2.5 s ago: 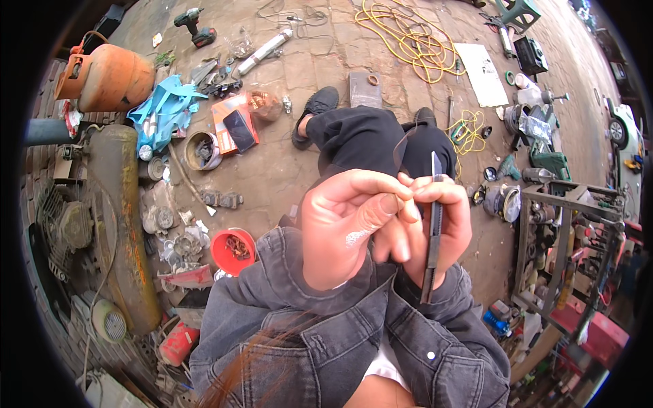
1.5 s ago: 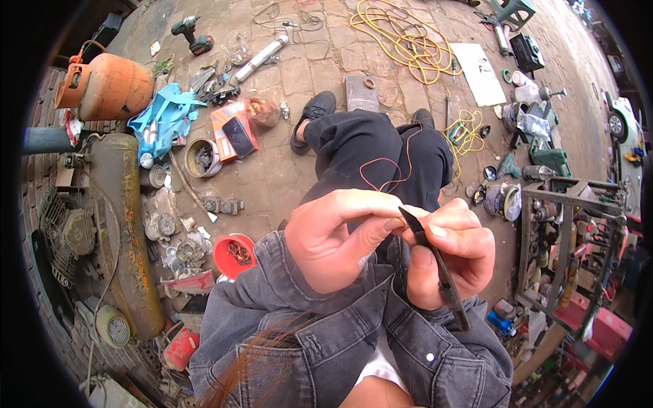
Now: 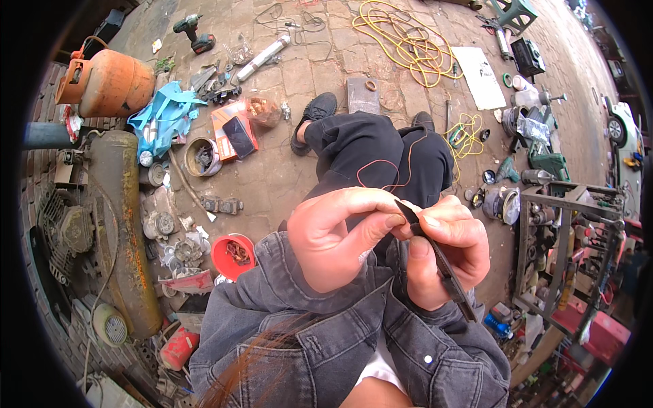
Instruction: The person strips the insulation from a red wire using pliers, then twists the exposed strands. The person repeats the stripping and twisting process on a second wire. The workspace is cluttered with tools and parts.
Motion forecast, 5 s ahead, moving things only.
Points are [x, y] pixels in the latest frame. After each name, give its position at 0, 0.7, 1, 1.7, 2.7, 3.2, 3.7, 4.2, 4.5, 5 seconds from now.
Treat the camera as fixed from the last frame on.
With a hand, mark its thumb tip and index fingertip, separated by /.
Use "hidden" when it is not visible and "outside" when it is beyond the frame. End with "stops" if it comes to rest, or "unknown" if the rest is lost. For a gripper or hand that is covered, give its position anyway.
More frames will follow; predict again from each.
black utility knife: [440, 259] [433, 262] [426, 259] [417, 255] [404, 255] [423, 262] [430, 245] [442, 249] [432, 245] [453, 277]
thin red wire with exposed copper: [395, 186] [398, 189] [394, 186] [395, 185] [403, 188] [404, 186] [393, 174] [407, 179] [398, 176] [386, 197]
left hand: [393, 219]/[402, 206] [395, 218]/[387, 203] [392, 215]/[383, 199] [382, 200]/[385, 188] [378, 191]/[392, 186] [382, 190]/[395, 185] [389, 197]/[392, 185] [397, 207]/[404, 191] [383, 214]/[394, 198] [398, 234]/[409, 217]
right hand: [400, 235]/[425, 218] [396, 240]/[419, 222] [394, 236]/[412, 222] [392, 226]/[406, 220] [389, 219]/[401, 221] [400, 239]/[425, 220] [385, 212]/[402, 207] [403, 214]/[418, 215] [385, 216]/[403, 212] [421, 312]/[435, 220]

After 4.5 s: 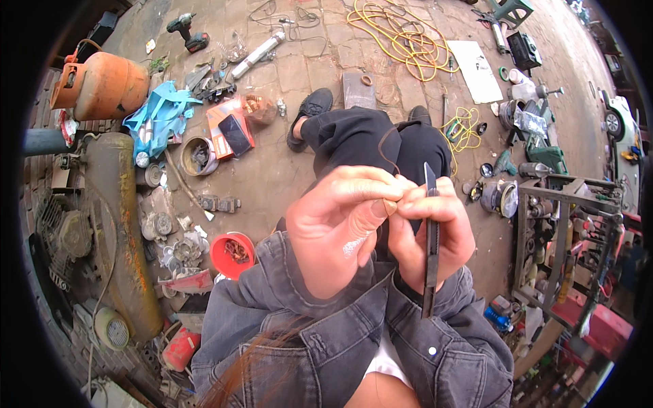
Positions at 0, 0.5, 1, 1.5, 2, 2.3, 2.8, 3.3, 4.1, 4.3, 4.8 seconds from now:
black utility knife: [432, 241] [454, 273] [432, 265] [432, 261] [413, 260] [409, 258] [421, 258] [407, 257] [424, 245] [437, 247] [433, 244]
thin red wire with exposed copper: [397, 171] [385, 193] [380, 186] [380, 185] [380, 185] [381, 181] [387, 177] [390, 177] [394, 168] [397, 171] [402, 175]
left hand: [382, 211]/[393, 194] [398, 230]/[409, 213] [394, 222]/[401, 206] [396, 222]/[396, 208] [388, 209]/[390, 201] [386, 206]/[390, 196] [395, 203]/[398, 192] [389, 201]/[394, 189] [389, 191]/[394, 178] [396, 201]/[403, 180] [394, 214]/[408, 197]
right hand: [384, 212]/[402, 208] [422, 309]/[435, 216] [389, 245]/[424, 221] [399, 241]/[418, 218] [392, 227]/[406, 220] [391, 226]/[398, 218] [391, 234]/[407, 214] [391, 220]/[392, 217] [383, 211]/[399, 205] [391, 209]/[412, 206] [388, 210]/[413, 208]

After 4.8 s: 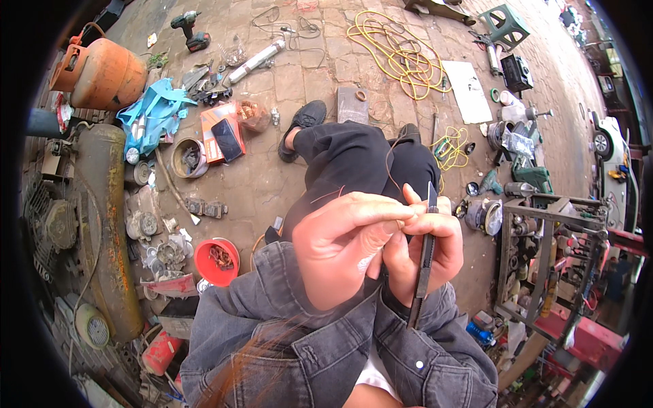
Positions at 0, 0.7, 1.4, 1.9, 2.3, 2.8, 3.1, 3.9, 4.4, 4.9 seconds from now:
black utility knife: [425, 256] [434, 274] [437, 268] [438, 266] [435, 264] [418, 264] [417, 265] [413, 260] [421, 264] [423, 262]
thin red wire with exposed copper: [400, 191] [386, 195] [383, 197] [382, 196] [381, 195] [383, 197] [389, 195] [388, 190] [394, 196] [396, 195]
left hand: [392, 227]/[406, 212] [399, 230]/[401, 214] [399, 230]/[397, 220] [397, 226]/[397, 217] [397, 228]/[394, 217] [391, 225]/[386, 214] [389, 221]/[384, 211] [386, 207]/[381, 200] [393, 214]/[387, 206] [396, 215]/[388, 208]
right hand: [383, 223]/[409, 222] [410, 262]/[435, 231] [407, 243]/[427, 230] [409, 242]/[427, 227] [404, 238]/[424, 225] [391, 240]/[408, 230] [390, 237]/[406, 227] [390, 230]/[404, 222] [394, 234]/[410, 223] [397, 234]/[413, 220]

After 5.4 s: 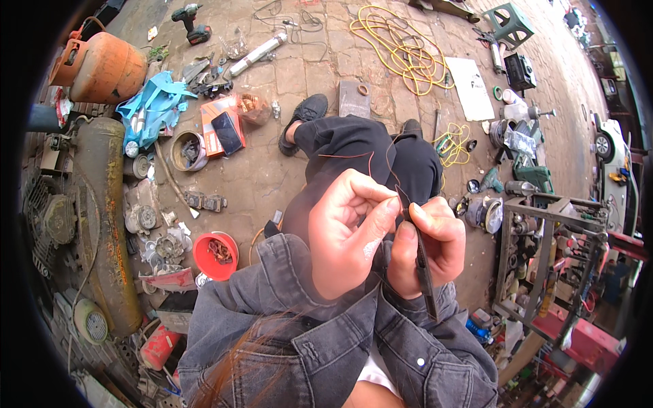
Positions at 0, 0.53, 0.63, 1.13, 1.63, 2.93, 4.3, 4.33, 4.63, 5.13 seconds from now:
black utility knife: [421, 257] [402, 256] [401, 256] [422, 259] [400, 191] [397, 177] stops
thin red wire with exposed copper: [396, 186] [387, 182] [388, 182] [386, 174] [352, 177] [415, 210] [401, 187] [401, 187] [396, 194] [389, 194]
left hand: [394, 203]/[387, 198] [384, 201]/[379, 196] [384, 201]/[379, 196] [373, 183]/[372, 182] [364, 205]/[366, 191] [388, 209]/[397, 197] [388, 214]/[399, 200] [388, 214]/[399, 200] [391, 220]/[404, 209] [389, 215]/[397, 207]
right hand: [392, 225]/[407, 216] [377, 221]/[391, 224] [379, 216]/[394, 222] [407, 225]/[430, 211] [418, 184]/[415, 159] [434, 219]/[432, 210] [408, 210]/[414, 195] [407, 209]/[414, 194] [413, 211]/[415, 199] [407, 217]/[410, 198]

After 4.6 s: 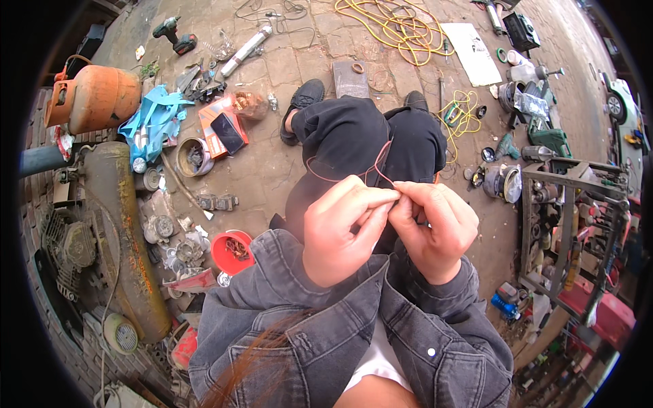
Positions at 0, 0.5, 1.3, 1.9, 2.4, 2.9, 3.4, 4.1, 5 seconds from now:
thin red wire with exposed copper: [384, 176] [377, 177] [371, 172] [372, 177] [410, 189] [406, 192] [383, 167] [382, 185] [380, 178]
left hand: [382, 205]/[392, 193] [379, 200]/[387, 191] [379, 194]/[381, 186] [385, 200]/[386, 192] [380, 202]/[388, 193] [363, 186]/[371, 181] [338, 178]/[345, 169] [354, 213]/[356, 184] [378, 208]/[380, 194]
right hand: [406, 192]/[404, 181] [401, 200]/[399, 179] [398, 191]/[401, 178] [401, 196]/[407, 194] [460, 171]/[464, 166] [463, 173]/[462, 174] [441, 189]/[465, 171] [406, 180]/[404, 168] [397, 202]/[397, 188]

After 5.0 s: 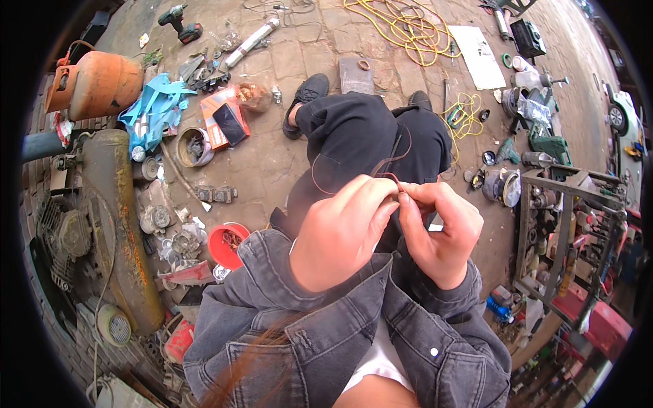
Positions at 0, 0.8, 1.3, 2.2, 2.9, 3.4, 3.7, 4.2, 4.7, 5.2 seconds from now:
thin red wire with exposed copper: [391, 175] [416, 227] [398, 204] [400, 216] [395, 221] [397, 221] [391, 195] [394, 193] [397, 194] [397, 183]
left hand: [387, 205]/[391, 192] [397, 229]/[405, 232] [369, 207]/[384, 206] [378, 214]/[386, 205] [384, 217]/[390, 211] [381, 219]/[393, 212] [368, 209]/[375, 190] [379, 215]/[385, 202] [381, 218]/[389, 210] [371, 205]/[372, 189]
right hand: [406, 200]/[408, 186] [441, 219]/[444, 231] [499, 162]/[523, 135] [407, 231]/[411, 210] [394, 229]/[424, 206] [395, 224]/[417, 220] [400, 221]/[427, 207] [391, 215]/[395, 202] [397, 213]/[406, 196] [390, 212]/[398, 198]

